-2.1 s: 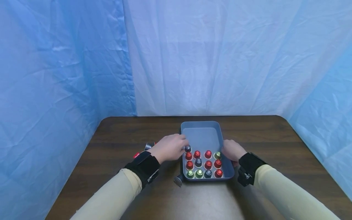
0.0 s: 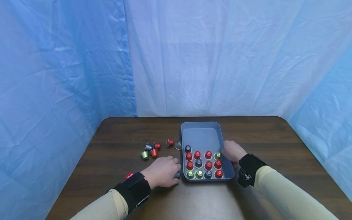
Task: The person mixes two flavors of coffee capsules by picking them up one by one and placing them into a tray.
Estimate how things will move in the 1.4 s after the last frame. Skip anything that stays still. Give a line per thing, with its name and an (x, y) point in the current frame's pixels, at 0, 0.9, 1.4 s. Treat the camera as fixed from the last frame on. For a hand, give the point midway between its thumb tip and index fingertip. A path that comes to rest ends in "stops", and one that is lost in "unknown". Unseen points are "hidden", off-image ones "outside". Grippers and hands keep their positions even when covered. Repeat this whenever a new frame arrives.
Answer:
dark coffee capsule: (178, 175) (174, 167) hidden
left hand: (178, 175) (174, 167) unknown

